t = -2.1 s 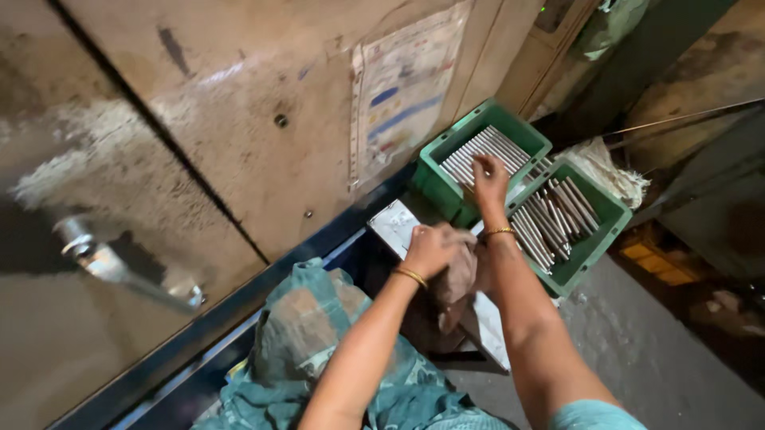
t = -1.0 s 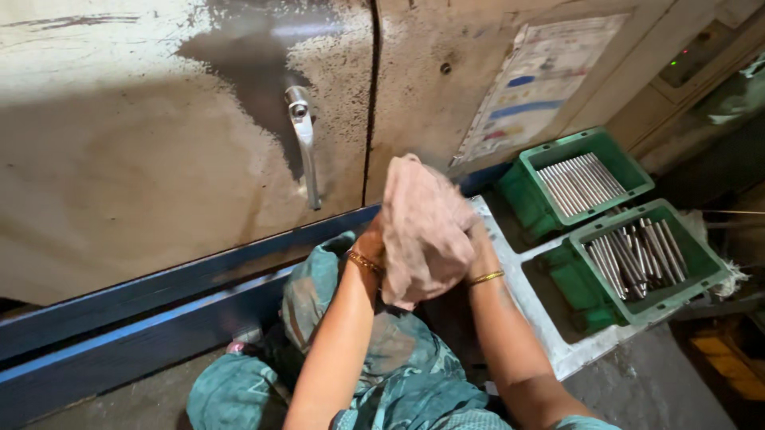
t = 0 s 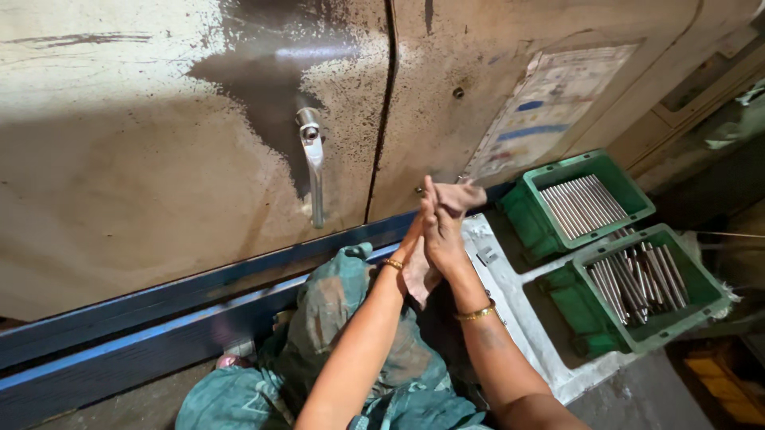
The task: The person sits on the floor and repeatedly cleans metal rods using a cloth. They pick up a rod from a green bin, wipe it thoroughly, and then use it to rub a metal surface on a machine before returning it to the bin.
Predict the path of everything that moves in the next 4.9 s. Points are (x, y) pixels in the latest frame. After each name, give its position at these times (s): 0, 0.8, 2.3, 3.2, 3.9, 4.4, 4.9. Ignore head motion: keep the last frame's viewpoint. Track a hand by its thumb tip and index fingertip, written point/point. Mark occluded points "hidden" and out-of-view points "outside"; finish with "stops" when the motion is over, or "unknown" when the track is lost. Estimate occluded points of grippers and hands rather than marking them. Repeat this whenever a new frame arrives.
pinkish-brown cloth: (440, 221) (436, 227) (514, 249) (421, 223) (112, 328) (326, 286) (409, 314)
steel rod: hidden hidden hidden (397, 199) (316, 276) (290, 239) (422, 243)
left hand: (415, 198)/(439, 184) (411, 171)/(457, 181) (497, 211)/(515, 228) (424, 219)/(428, 211) (123, 284)/(128, 276) (315, 259)/(311, 251) (416, 295)/(405, 281)
right hand: (425, 215)/(428, 187) (456, 239)/(463, 209) (639, 293)/(646, 296) (432, 238)/(418, 227) (358, 287)/(367, 306) (346, 268)/(342, 255) (415, 236)/(405, 254)

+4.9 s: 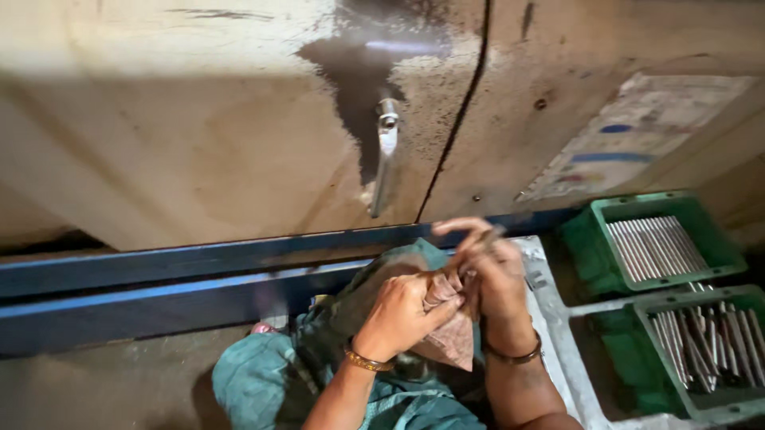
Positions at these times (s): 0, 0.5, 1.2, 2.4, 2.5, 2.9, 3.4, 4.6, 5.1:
pinkish-brown cloth: (448, 320) (460, 247) (567, 355) (577, 340) stops
steel rod: (473, 257) (473, 265) hidden (393, 242) (390, 240) (371, 244) (375, 229) (427, 208) (466, 167)
left hand: (458, 304)/(449, 289) (462, 285)/(467, 253) (503, 305)/(517, 301) (327, 254)/(344, 245) (327, 253)/(342, 242) (322, 242)/(329, 234) (312, 253)/(333, 235) (370, 263)/(384, 256) (347, 190)/(362, 187)
right hand: (470, 247)/(456, 263) (459, 291)/(474, 254) (556, 325)/(586, 310) (440, 237)/(436, 218) (435, 237)/(430, 218) (420, 239)/(407, 236) (431, 207)/(415, 198) (440, 201)/(414, 205) (480, 177)/(425, 174)

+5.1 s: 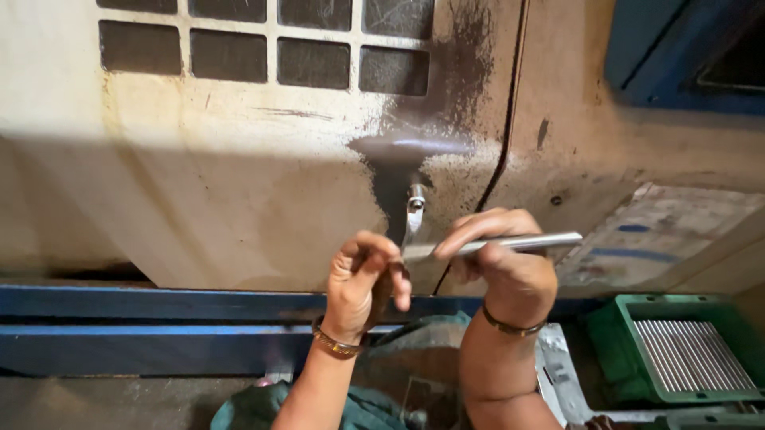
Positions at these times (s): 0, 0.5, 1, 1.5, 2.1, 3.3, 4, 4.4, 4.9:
steel rod: (490, 246) (541, 212) (544, 224) (547, 233) (535, 224) (535, 215) (494, 187) (487, 167) (490, 155)
left hand: (378, 254)/(392, 253) (427, 215)/(457, 181) (426, 238)/(470, 201) (438, 238)/(461, 194) (425, 233)/(464, 199) (418, 232)/(457, 197) (426, 212)/(454, 180) (423, 196)/(452, 164) (420, 189)/(452, 152)
right hand: (502, 258)/(451, 248) (542, 194)/(541, 172) (554, 204)/(540, 190) (544, 209)/(515, 208) (549, 207)/(511, 210) (527, 196)/(519, 182) (485, 159)/(497, 146) (476, 144)/(491, 128) (476, 137)/(491, 112)

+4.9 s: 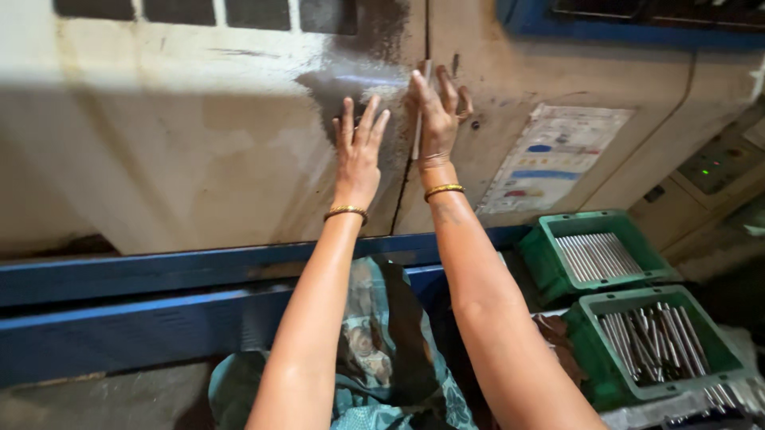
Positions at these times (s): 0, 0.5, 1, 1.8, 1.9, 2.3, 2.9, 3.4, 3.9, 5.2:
steel rod: (421, 110) (436, 116) (463, 144) (465, 145) (460, 145) (452, 144) (447, 137) (449, 108) (456, 82) (437, 103)
left hand: (363, 150)/(388, 111) (373, 155)/(394, 121) (382, 175)/(398, 140) (375, 189)/(400, 155) (376, 187)/(400, 154) (375, 185)/(394, 151) (376, 182)/(394, 148) (375, 177)/(393, 139) (371, 172)/(391, 141) (373, 190)/(388, 172)
right hand: (407, 96)/(416, 69) (427, 94)/(442, 73) (446, 123)/(440, 113) (453, 135)/(432, 144) (450, 135)/(428, 145) (439, 134)/(420, 142) (431, 125)/(415, 129) (418, 86)/(419, 77) (441, 60)/(445, 35) (423, 89)/(429, 60)

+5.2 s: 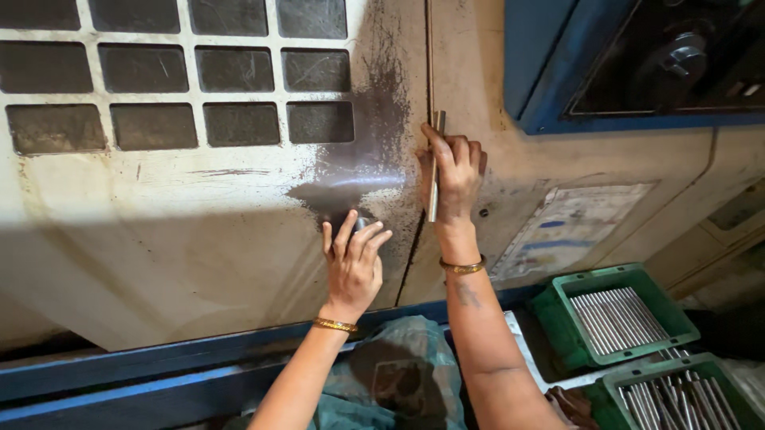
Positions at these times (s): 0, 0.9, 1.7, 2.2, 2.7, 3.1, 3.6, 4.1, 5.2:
steel rod: (436, 166) (389, 233) (357, 259) (389, 255) (465, 210) (465, 161) (452, 166) (453, 162) (435, 134)
left hand: (373, 250)/(387, 233) (333, 275)/(345, 261) (315, 258)/(326, 251) (328, 302)/(344, 297) (357, 261)/(359, 227) (367, 240)/(392, 212) (368, 252)/(379, 218) (370, 249)/(389, 212) (376, 212)/(388, 203)
right hand: (421, 151)/(427, 125) (389, 227)/(370, 232) (365, 265)/(356, 253) (400, 237)/(362, 258) (455, 206)/(418, 194) (439, 159)/(459, 123) (424, 159)/(445, 131) (430, 151)/(447, 126) (418, 124)/(429, 100)

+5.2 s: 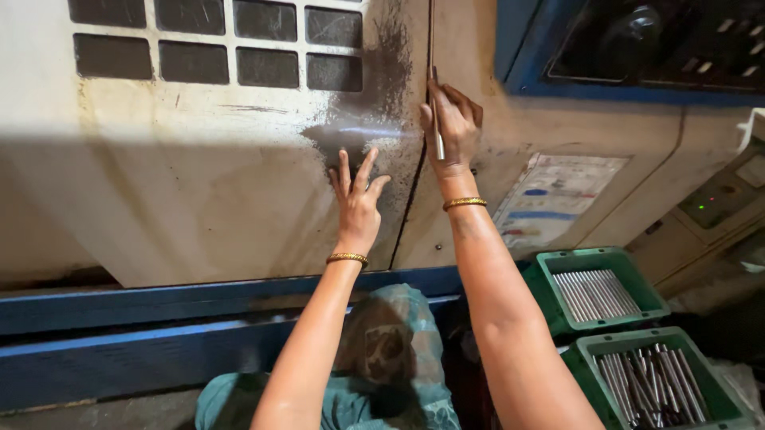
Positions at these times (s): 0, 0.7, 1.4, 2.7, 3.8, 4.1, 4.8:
steel rod: (436, 115) (443, 104) (449, 115) (298, 130) (262, 117) stops
sliding machine door with window grid: (233, 125) (233, 125) (57, 141) outside stops
left hand: (377, 187)/(389, 179) (369, 188)/(385, 172) (209, 194)/(225, 174) (151, 226)/(161, 202) (152, 226)/(161, 201) (154, 222)/(165, 199) (149, 230)/(162, 206)
right hand: (421, 104)/(432, 83) (427, 95)/(437, 72) (434, 106)/(447, 83) (331, 109)/(306, 105) (256, 101)/(278, 95) (234, 119)/(270, 99) (235, 126)/(270, 107)

